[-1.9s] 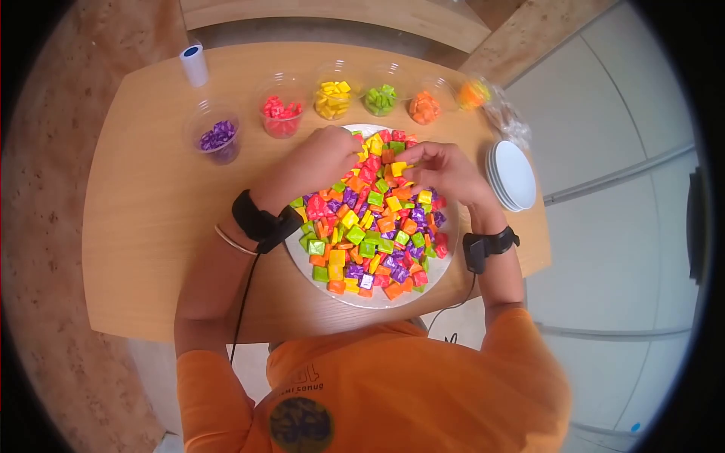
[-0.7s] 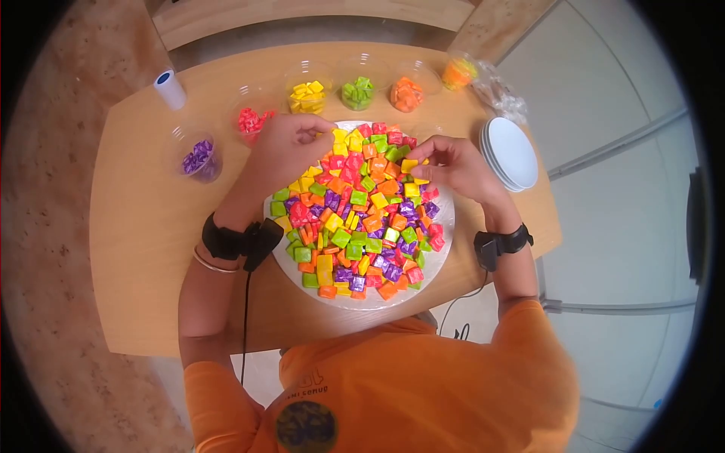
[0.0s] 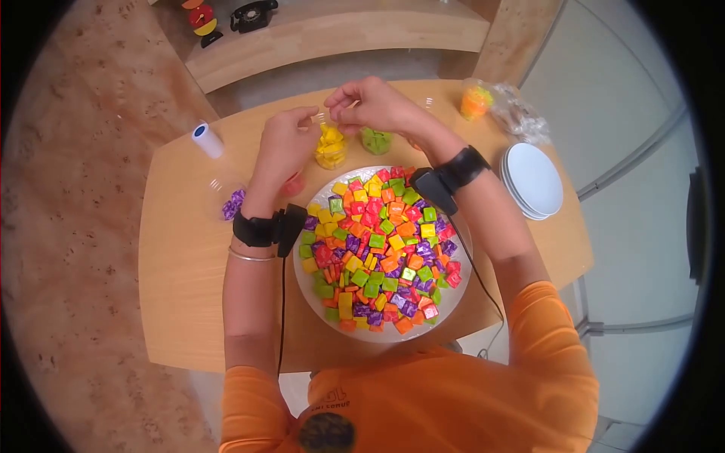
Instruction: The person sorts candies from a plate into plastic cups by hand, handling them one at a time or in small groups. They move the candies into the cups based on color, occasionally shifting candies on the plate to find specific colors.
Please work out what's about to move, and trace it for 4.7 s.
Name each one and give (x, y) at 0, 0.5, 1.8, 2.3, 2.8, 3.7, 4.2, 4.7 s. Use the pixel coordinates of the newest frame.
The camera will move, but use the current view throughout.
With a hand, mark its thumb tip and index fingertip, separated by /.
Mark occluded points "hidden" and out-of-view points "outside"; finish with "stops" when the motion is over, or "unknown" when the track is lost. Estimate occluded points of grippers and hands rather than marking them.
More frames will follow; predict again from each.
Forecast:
bunch of yellow candies: (373, 186) (373, 186) (380, 194) (382, 208) (329, 118) hidden hidden hidden
left hand: (310, 124)/(310, 113) (355, 204)/(359, 180) (379, 207)/(374, 193) (379, 212)/(391, 196) (318, 112)/(323, 99) (404, 190)/(413, 173) (391, 193)/(402, 173) (412, 198)/(419, 180)
right hand: (335, 115)/(330, 109) (394, 200)/(382, 182) (391, 204)/(383, 189) (396, 199)/(383, 191) (424, 166)/(412, 157) (445, 195)/(431, 183) (437, 201)/(422, 184) (444, 206)/(431, 195)

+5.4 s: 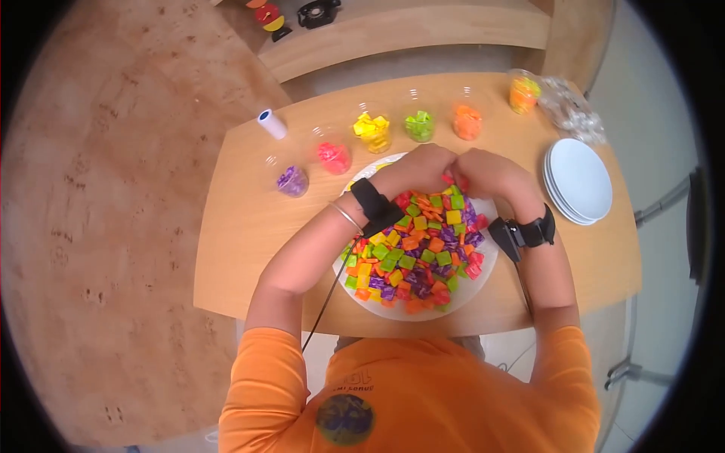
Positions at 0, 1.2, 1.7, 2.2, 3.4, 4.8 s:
bunch of red candies: (449, 178) (439, 173) (316, 130) hidden hidden hidden
bunch of red candies: (462, 181) (458, 173) (331, 127) hidden hidden hidden
left hand: (444, 184)/(453, 171) (439, 179)/(442, 172) (315, 138)/(319, 131) (354, 197)/(361, 178) (356, 206)/(361, 192) (357, 192)/(368, 182)
right hand: (473, 185)/(465, 179) (466, 186)/(463, 179) (335, 142)/(343, 134) (461, 193)/(456, 178) (401, 208)/(387, 176) (396, 198)/(390, 187)

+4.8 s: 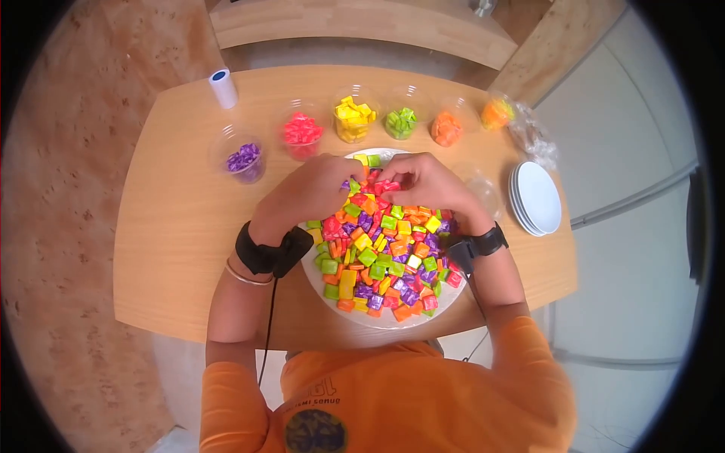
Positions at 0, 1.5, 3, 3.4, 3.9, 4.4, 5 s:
bunch of red candies: (369, 181) (365, 188) (310, 126) (295, 116) hidden hidden hidden
left hand: (346, 187)/(358, 177) (356, 186)/(357, 187) (308, 123)/(318, 126) (284, 115)/(290, 109) (231, 101)/(234, 85) (231, 123)/(241, 109) (328, 184)/(337, 153)
right hand: (387, 199)/(380, 185) (386, 206)/(375, 185) (386, 207)/(381, 190) (390, 208)/(381, 190) (391, 204)/(382, 192) (314, 111)/(304, 101) (401, 178)/(396, 165)

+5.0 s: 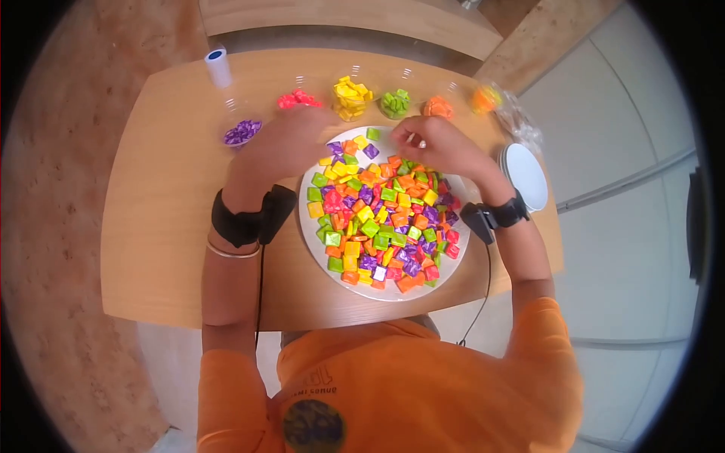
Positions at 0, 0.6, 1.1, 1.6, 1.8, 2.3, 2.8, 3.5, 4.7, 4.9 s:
bunch of purple candies: hidden (378, 141) (382, 149) (384, 177) (380, 192) (383, 198) (377, 195) (397, 185) (391, 174) (388, 176)
left hand: (333, 155)/(342, 126) (340, 159)/(345, 144) (329, 158)/(344, 147) (346, 173)/(351, 162) (348, 177)/(348, 162) (342, 171)/(352, 161) (346, 167)/(353, 156) (348, 170)/(360, 159) (348, 206)/(352, 197) (348, 210)/(354, 193)
right hand: (401, 152)/(396, 140) (376, 150)/(370, 137) (386, 159)/(379, 153) (385, 190)/(375, 185) (383, 205)/(369, 195) (394, 221)/(372, 203) (385, 217)/(374, 196) (397, 201)/(387, 182) (390, 182)/(389, 175) (390, 188)/(385, 178)

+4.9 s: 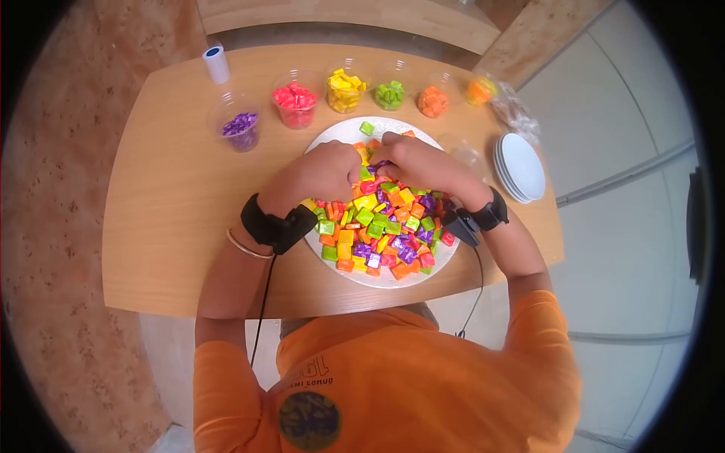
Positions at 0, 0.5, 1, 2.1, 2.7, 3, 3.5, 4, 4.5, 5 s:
bunch of purple candies: (382, 165) (373, 163) (388, 150) hidden hidden hidden hidden hidden hidden hidden
bunch of purple candies: hidden hidden hidden hidden (442, 187) (442, 187) (431, 190) (421, 186) (450, 168) (448, 217)
left hand: (343, 198)/(348, 182) (254, 110)/(249, 97) (379, 199)/(382, 179) (209, 99)/(208, 85) (368, 199)/(374, 162) (391, 207)/(395, 176) (385, 191)/(385, 172) (386, 189)/(385, 172) (394, 191)/(401, 169) (399, 254)/(411, 234)
right hand: (384, 176)/(379, 167) (378, 168)/(378, 162) (383, 162)/(377, 156) (254, 85)/(250, 70) (459, 211)/(458, 178) (450, 211)/(448, 172) (422, 211)/(428, 158) (417, 203)/(424, 165) (444, 176)/(442, 165) (444, 230)/(448, 211)

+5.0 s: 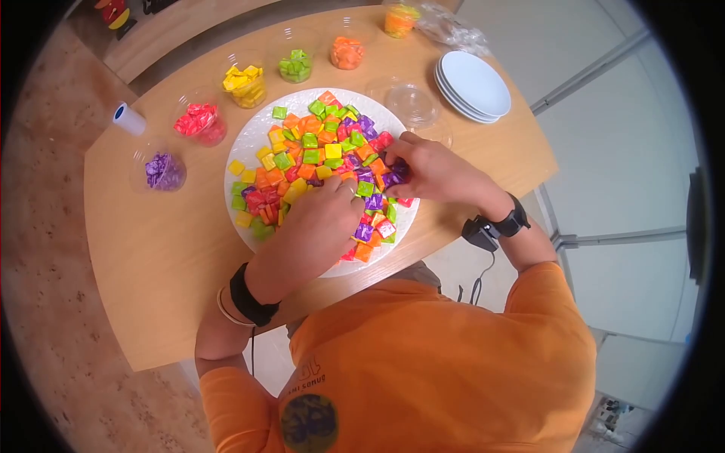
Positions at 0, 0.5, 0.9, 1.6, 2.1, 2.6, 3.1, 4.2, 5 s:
bunch of purple candies: hidden hidden hidden hidden (150, 150) (146, 174) hidden hidden hidden
bunch of purple candies: (398, 172) (389, 166) (400, 150) (388, 150) (387, 146) (340, 92) (143, 171) hidden hidden
left hand: (350, 235)/(355, 209) (351, 222)/(349, 208) (353, 233)/(352, 224) (347, 218)/(356, 208) (151, 158)/(142, 152) (126, 172)/(113, 148) (123, 173)/(117, 161) (356, 208)/(362, 193) (308, 250)/(307, 223)
right hand: (396, 189)/(394, 166) (388, 183)/(380, 153) (395, 164)/(388, 149) (392, 169)/(378, 153) (385, 161)/(378, 150) (335, 109)/(330, 101) (163, 130)/(157, 116) (392, 158)/(382, 135) (391, 161)/(387, 150)

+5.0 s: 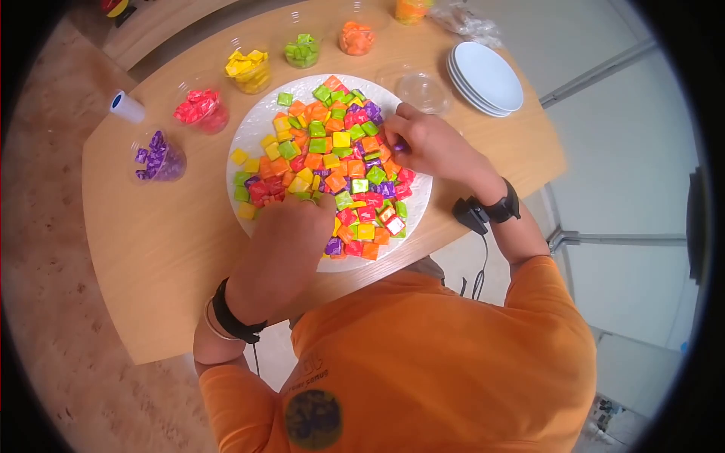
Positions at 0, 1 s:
bunch of purple candies: (400, 146) (392, 184)
left hand: (314, 243)/(313, 216) (346, 260)/(353, 250)
right hand: (401, 152)/(397, 141) (390, 199)/(387, 181)

